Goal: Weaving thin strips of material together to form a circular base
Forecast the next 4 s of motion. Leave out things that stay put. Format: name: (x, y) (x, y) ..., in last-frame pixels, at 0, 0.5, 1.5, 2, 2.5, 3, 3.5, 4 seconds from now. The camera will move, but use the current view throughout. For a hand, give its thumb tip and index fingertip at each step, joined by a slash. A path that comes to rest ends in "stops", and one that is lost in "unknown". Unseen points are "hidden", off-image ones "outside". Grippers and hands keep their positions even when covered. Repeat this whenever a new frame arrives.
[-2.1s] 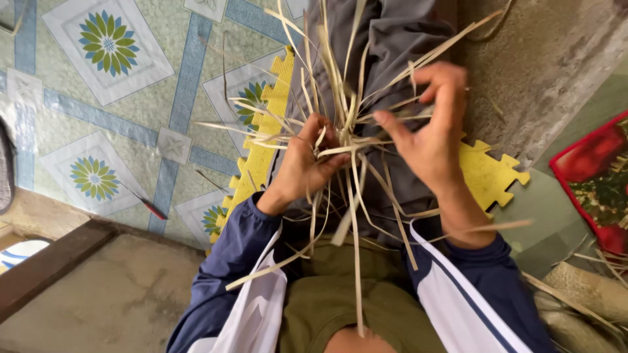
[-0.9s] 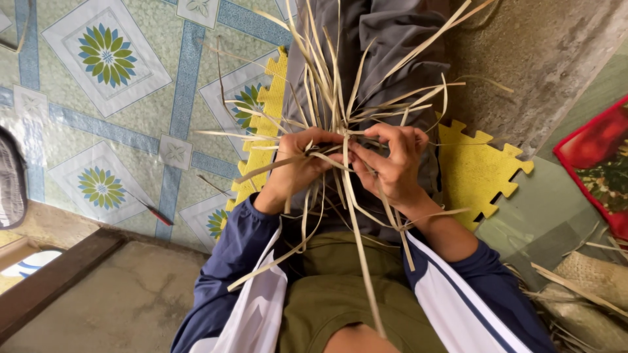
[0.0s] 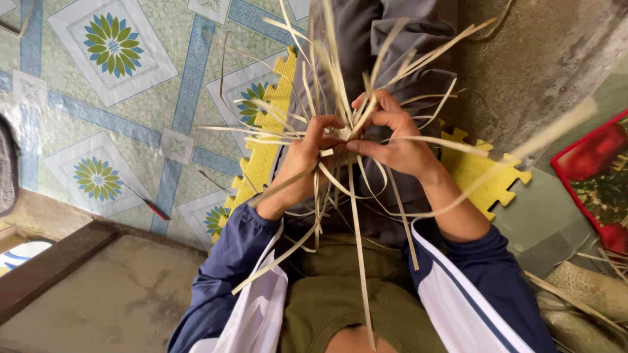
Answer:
woven straw piece with loose strips: (342, 135) (343, 135) (351, 144) (352, 143) (353, 147) (354, 152) (354, 144) (353, 154)
left hand: (342, 151)/(345, 124) (340, 148)/(340, 123) (354, 164)/(353, 132) (359, 157)/(352, 132) (356, 156)/(345, 131) (360, 162)/(343, 138) (367, 163)/(350, 139) (363, 163)/(341, 139)
right hand: (346, 148)/(354, 136) (347, 144)/(355, 138) (361, 142)/(367, 145) (362, 166)/(364, 159) (359, 176)/(356, 158) (359, 171)/(366, 164) (360, 149)/(362, 149) (366, 157)/(366, 150)

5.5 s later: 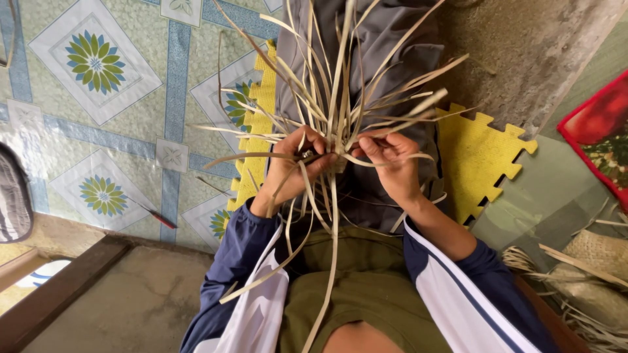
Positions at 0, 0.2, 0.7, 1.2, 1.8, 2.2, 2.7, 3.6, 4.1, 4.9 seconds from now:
woven straw piece with loose strips: (338, 150) (338, 148) (340, 150) (338, 142) (337, 139) (340, 139) (333, 134) (339, 143) (339, 139) (333, 142)
left hand: (336, 157)/(320, 150) (341, 155)/(329, 146) (343, 159)/(334, 143) (342, 150)/(341, 140) (335, 143)/(330, 131) (337, 150)/(335, 131) (332, 146)/(333, 119) (340, 155)/(332, 128) (341, 160)/(331, 132) (342, 152)/(325, 122)
right hand: (361, 139)/(359, 136) (355, 141)/(357, 138) (343, 155)/(355, 133) (346, 150)/(360, 138) (349, 163)/(367, 142) (346, 146)/(353, 132) (338, 140)/(348, 141) (353, 146)/(357, 150) (352, 139)/(351, 134) (348, 176)/(342, 169)

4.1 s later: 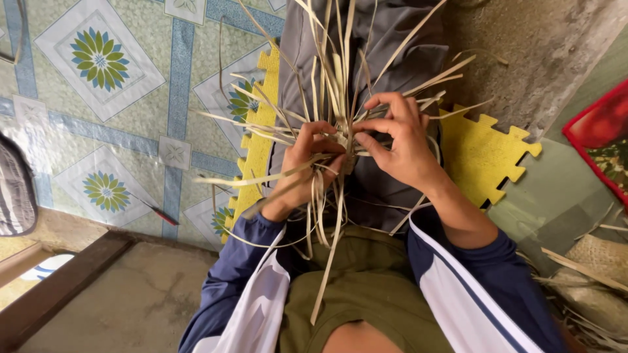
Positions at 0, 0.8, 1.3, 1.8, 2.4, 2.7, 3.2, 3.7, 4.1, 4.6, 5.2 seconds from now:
woven straw piece with loose strips: (342, 137) (337, 140) (337, 142) (329, 140) (331, 145) (331, 142) (334, 145) (334, 140) (331, 134) (330, 134) (333, 143)
left hand: (344, 159)/(335, 130) (345, 150)/(329, 120) (346, 159)/(337, 130) (333, 149)/(318, 128) (339, 155)/(328, 129) (341, 145)/(323, 122) (343, 150)/(326, 141) (342, 154)/(337, 140) (330, 145)/(332, 118) (328, 150)/(329, 133) (337, 147)/(321, 131)
right hand: (356, 137)/(354, 132) (351, 175)/(345, 167) (341, 145)/(347, 145) (342, 195)/(346, 184) (338, 150)/(341, 147) (344, 164)/(335, 161) (341, 154)/(350, 139) (345, 152)/(339, 147) (343, 141)/(338, 127) (333, 136)/(335, 133) (339, 154)/(337, 154)

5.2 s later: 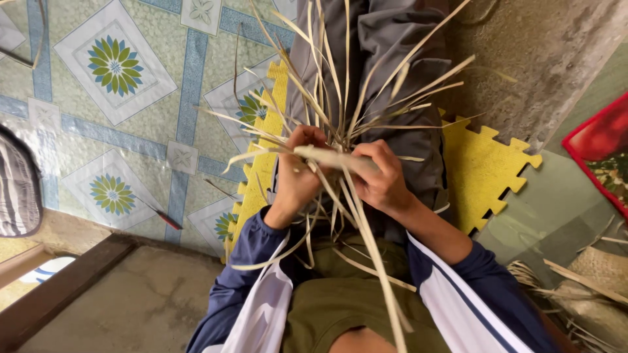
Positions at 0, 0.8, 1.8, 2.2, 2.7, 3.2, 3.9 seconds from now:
woven straw piece with loose strips: (339, 150) (339, 154) (339, 148) (340, 154) (337, 155) (335, 157) (346, 115)
left hand: (343, 154)/(328, 138) (343, 159)/(323, 134) (340, 163)/(326, 138) (340, 156)/(321, 137) (339, 164)/(318, 140) (336, 164)/(318, 141) (355, 127)/(342, 90)
right hand: (345, 160)/(343, 161) (345, 158)/(345, 155) (345, 152)/(343, 143) (343, 167)/(342, 166) (345, 156)/(349, 149) (340, 168)/(349, 149) (338, 154)/(338, 146)

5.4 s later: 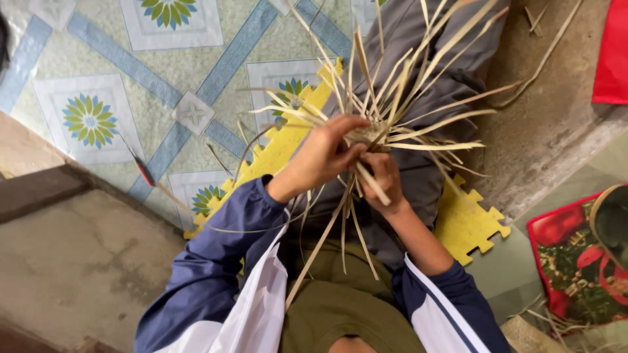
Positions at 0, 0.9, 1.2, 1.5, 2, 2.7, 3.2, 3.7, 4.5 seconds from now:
left hand: (365, 148)/(371, 123) (373, 147)/(370, 134) (370, 139)/(366, 141) (377, 141)/(373, 139) (378, 142)/(372, 135) (368, 135)/(373, 131) (370, 139)/(368, 136) (371, 141)/(369, 139) (367, 143)/(358, 139)
right hand: (358, 164)/(360, 154) (353, 166)/(350, 161) (382, 164)/(372, 155) (380, 141)/(386, 133) (382, 132)/(390, 128) (381, 136)/(380, 128) (369, 134)/(372, 125) (376, 131)/(383, 128) (372, 162)/(370, 154)

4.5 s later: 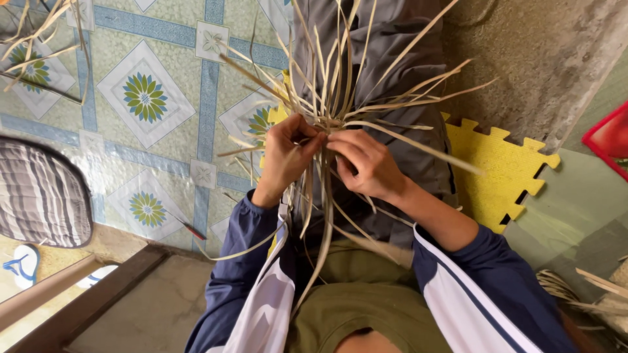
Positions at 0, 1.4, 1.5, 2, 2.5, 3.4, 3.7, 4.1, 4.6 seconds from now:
woven straw piece with loose strips: (326, 127) (334, 130) (337, 130) (331, 135) (314, 138) (316, 144) stops
left hand: (325, 135)/(316, 135) (337, 144)/(321, 136) (333, 136)/(317, 134) (334, 142)/(315, 139) (318, 151)/(306, 145) (319, 153)/(304, 139) (317, 158)/(300, 153) (321, 155)/(317, 152) (325, 161)/(321, 154)
right hand: (333, 153)/(326, 146) (338, 142)/(342, 137) (345, 156)/(335, 153) (338, 164)/(327, 161) (326, 144)/(319, 146) (326, 167)/(323, 165) (328, 158)/(320, 148) (330, 159)/(327, 156) (324, 154)/(323, 155)

